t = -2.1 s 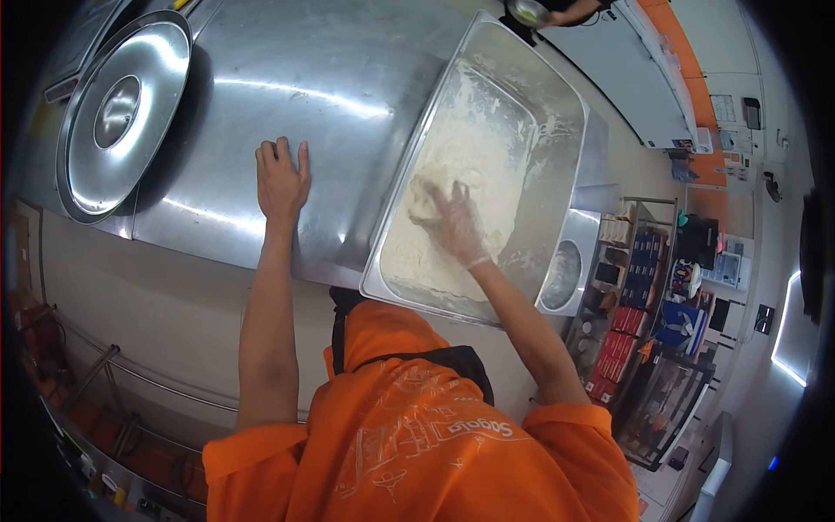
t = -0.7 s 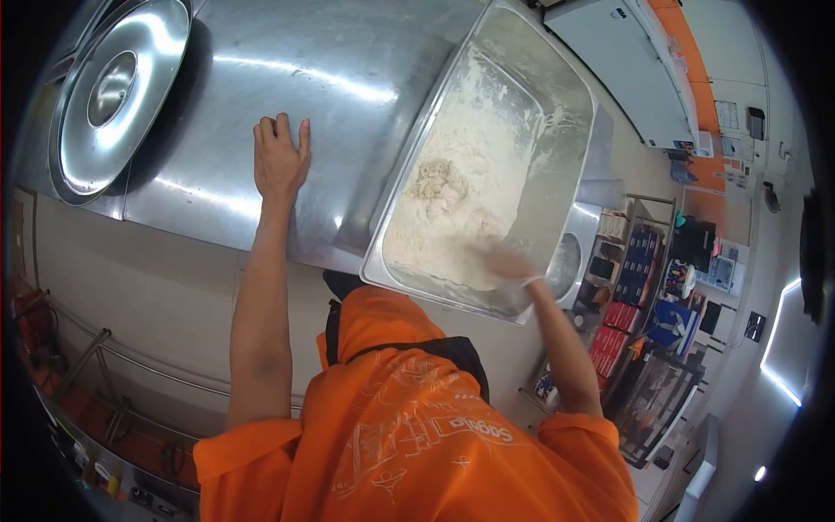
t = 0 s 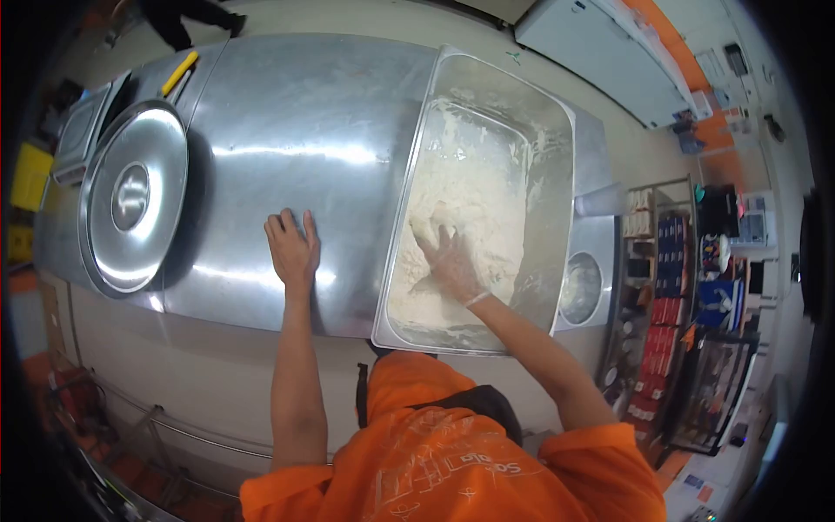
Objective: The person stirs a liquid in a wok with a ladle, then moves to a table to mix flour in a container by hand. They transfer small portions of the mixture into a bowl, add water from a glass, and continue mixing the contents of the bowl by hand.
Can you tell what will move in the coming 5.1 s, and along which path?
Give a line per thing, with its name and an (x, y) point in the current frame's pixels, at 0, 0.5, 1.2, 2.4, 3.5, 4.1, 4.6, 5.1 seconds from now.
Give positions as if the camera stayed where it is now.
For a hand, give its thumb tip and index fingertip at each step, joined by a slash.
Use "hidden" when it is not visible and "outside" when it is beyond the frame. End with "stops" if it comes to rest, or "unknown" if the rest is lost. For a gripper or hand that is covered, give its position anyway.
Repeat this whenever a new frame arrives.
flour-coated food piece: (437, 228) (467, 213) (497, 212) (501, 210) (517, 190) (465, 227) (431, 220) (431, 231)
right hand: (422, 258)/(419, 223) (471, 225)/(479, 197) (488, 235)/(485, 200) (491, 222)/(490, 184) (525, 184)/(530, 166) (490, 226)/(483, 203) (475, 228)/(471, 190) (427, 246)/(431, 218)

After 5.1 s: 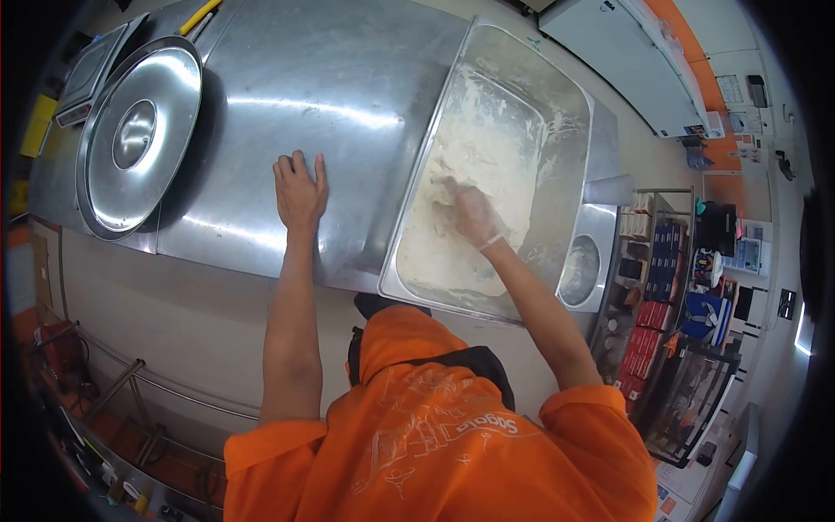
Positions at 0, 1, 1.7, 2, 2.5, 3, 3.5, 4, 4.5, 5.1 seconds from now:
flour-coated food piece: (444, 191) (540, 205) hidden hidden hidden (461, 177) (463, 161) (494, 158) (518, 175) (535, 175)
left hand: (320, 156)/(301, 156) (329, 161)/(311, 159) (331, 157)/(312, 156) (317, 170)/(295, 164) (321, 157)/(300, 149) (402, 204)/(409, 196) (383, 203)/(398, 202) (259, 176)/(263, 167) (271, 174)/(267, 173) (271, 175)/(270, 175)
right hand: (437, 206)/(444, 178) (528, 207)/(540, 181) (480, 227)/(503, 223) (433, 233)/(444, 203) (473, 201)/(491, 178) (436, 240)/(423, 229) (431, 202)/(442, 149) (482, 162)/(488, 147) (502, 182)/(508, 166) (520, 179)/(526, 161)

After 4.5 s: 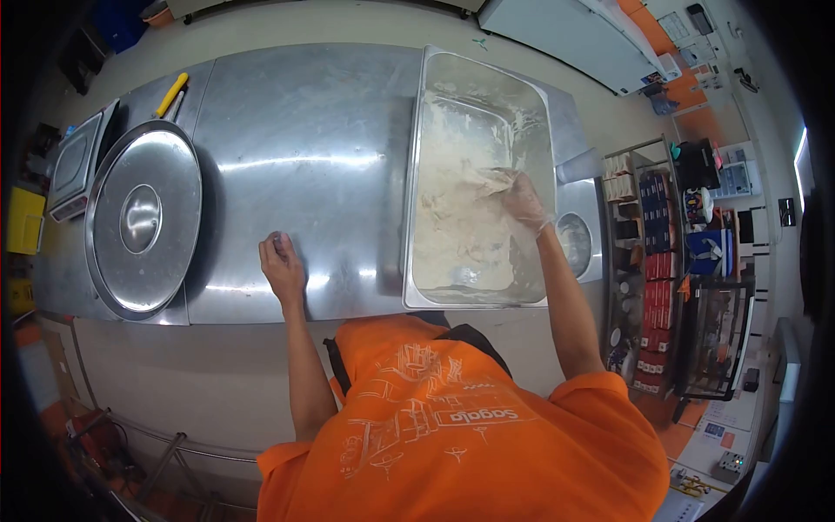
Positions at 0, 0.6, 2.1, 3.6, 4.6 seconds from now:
flour-coated food piece: (493, 181) (508, 176) (463, 191) (444, 207) (508, 179)
right hand: (481, 191)/(483, 175) (496, 182)/(498, 166) (458, 193)/(457, 183) (440, 246)/(432, 206) (516, 189)/(511, 168)

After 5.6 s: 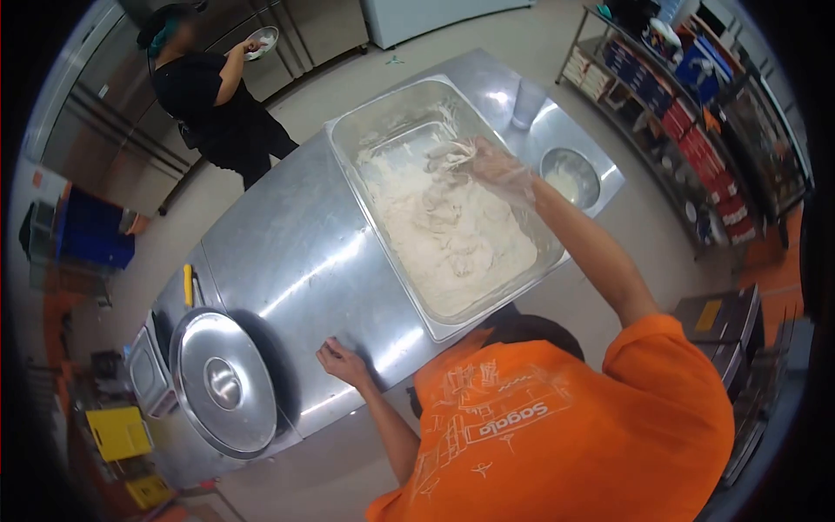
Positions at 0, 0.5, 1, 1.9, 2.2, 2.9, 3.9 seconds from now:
flour-coated food piece: (450, 161) (430, 196) (442, 176) (456, 154) (451, 156) (460, 260) (431, 193)
right hand: (451, 162)/(452, 151) (426, 218)/(422, 186) (437, 187)/(431, 172) (459, 162)/(447, 142) (449, 168)/(438, 147) (449, 249)/(447, 225) (428, 203)/(421, 188)

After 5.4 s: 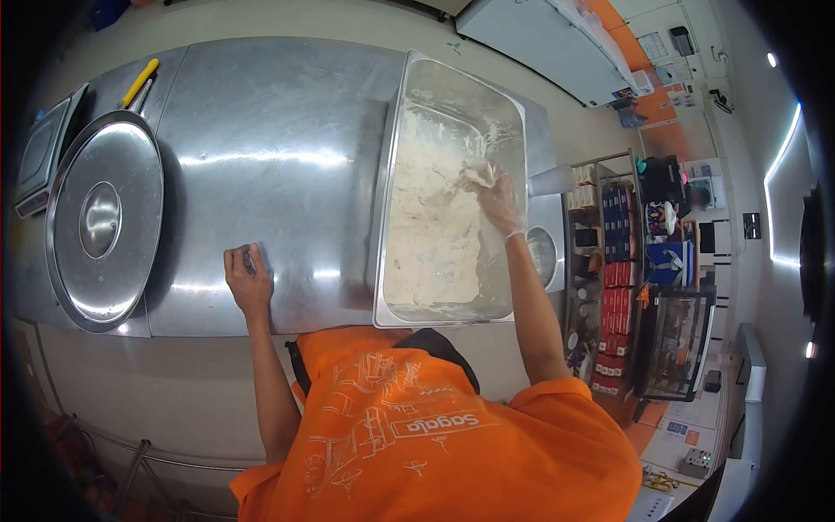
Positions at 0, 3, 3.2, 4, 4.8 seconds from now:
flour-coated food piece: (478, 177) hidden (428, 226) (392, 252) (430, 194)

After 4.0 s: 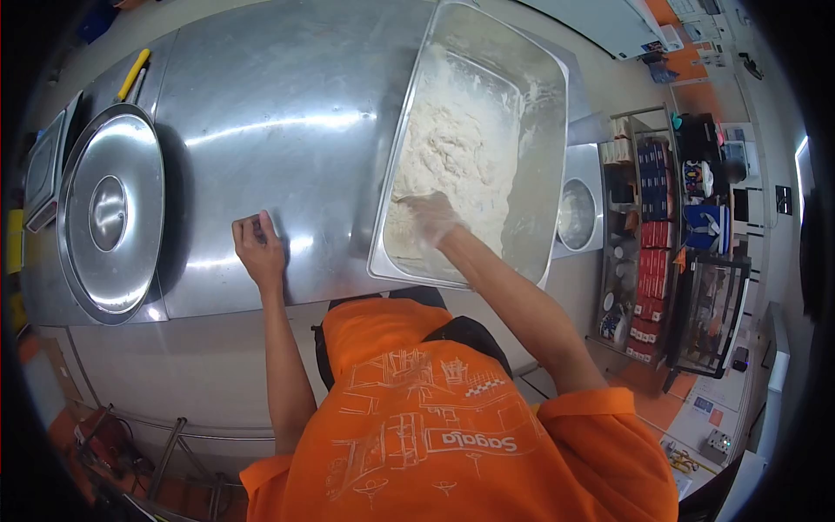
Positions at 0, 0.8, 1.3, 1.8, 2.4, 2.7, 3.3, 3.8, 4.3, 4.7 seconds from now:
flour-coated food piece: (415, 209) (454, 143) (503, 137) (510, 133) (513, 134) (510, 131) (514, 144) (489, 132) hidden hidden
left hand: (263, 209)/(262, 216) (261, 210)/(262, 217) (261, 210)/(260, 216) (260, 211)/(259, 218) (260, 211)/(258, 217) (260, 209)/(259, 215) (261, 210)/(260, 216) (260, 211)/(260, 216) (517, 264)/(509, 215) (539, 267)/(558, 251)
right hand: (401, 214)/(408, 190) (457, 152)/(458, 133) (504, 145)/(503, 128) (513, 139)/(510, 117) (510, 130)/(514, 130) (507, 134)/(509, 120) (528, 125)/(512, 116) (551, 121)/(515, 116) (559, 159)/(551, 140) (542, 169)/(533, 150)

